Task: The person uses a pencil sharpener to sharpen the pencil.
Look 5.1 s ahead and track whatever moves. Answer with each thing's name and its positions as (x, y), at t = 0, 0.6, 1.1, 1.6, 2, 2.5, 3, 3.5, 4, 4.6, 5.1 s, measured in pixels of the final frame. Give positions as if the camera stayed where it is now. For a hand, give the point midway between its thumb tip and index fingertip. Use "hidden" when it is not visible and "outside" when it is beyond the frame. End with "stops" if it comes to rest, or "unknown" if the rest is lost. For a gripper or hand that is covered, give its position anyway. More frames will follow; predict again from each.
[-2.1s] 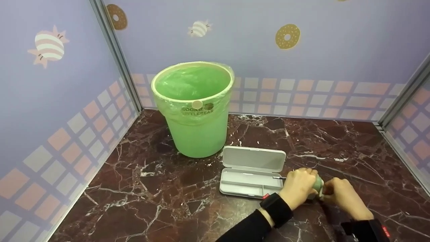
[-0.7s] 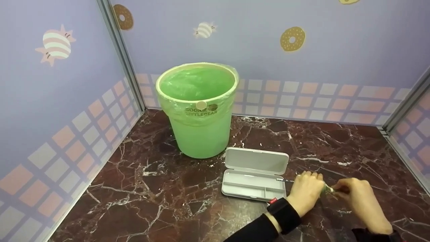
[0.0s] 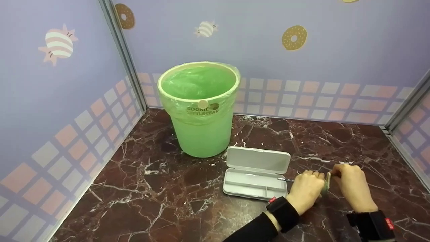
right hand: (328, 174) (323, 174) (325, 179) (324, 191) (324, 199) (329, 199) (331, 192) (332, 189) (330, 179) (327, 173) (325, 172)

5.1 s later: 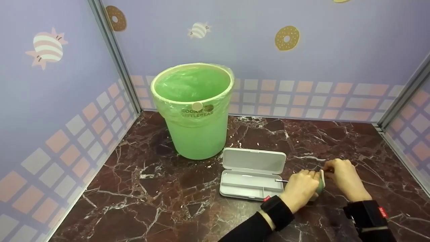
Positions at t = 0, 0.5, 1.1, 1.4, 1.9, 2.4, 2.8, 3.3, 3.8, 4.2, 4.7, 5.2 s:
right hand: (321, 171) (318, 171) (319, 177) (320, 179) (320, 189) (320, 195) (324, 198) (326, 188) (325, 176) (323, 171) (320, 172) (319, 180)

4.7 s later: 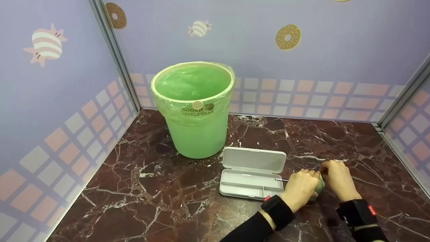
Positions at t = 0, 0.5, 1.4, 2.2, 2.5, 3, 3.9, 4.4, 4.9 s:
right hand: (320, 172) (319, 180) (320, 198) (325, 190) (326, 184) (325, 176) (319, 174) (319, 179) (317, 191)

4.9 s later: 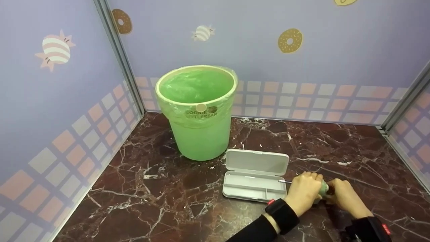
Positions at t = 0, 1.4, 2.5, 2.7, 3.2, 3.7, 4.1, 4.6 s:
right hand: (321, 193) (329, 197) (328, 173) (326, 172) (323, 177) (324, 181) (322, 196) (324, 201)

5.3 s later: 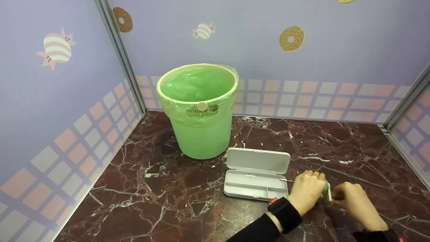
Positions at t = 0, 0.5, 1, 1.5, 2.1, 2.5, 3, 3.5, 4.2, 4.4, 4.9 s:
right hand: (329, 200) (332, 195) (332, 192) (333, 189) (333, 181) (331, 177) (327, 171) (325, 174) (326, 180) (323, 183) (324, 191)

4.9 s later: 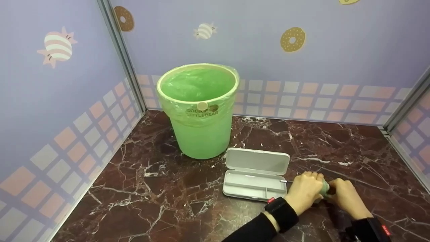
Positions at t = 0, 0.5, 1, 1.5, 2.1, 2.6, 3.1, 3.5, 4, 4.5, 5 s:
right hand: (323, 193) (324, 200) (327, 202) (331, 193) (332, 182) (328, 174) (325, 173) (324, 177) (323, 179) (324, 183) (323, 192)

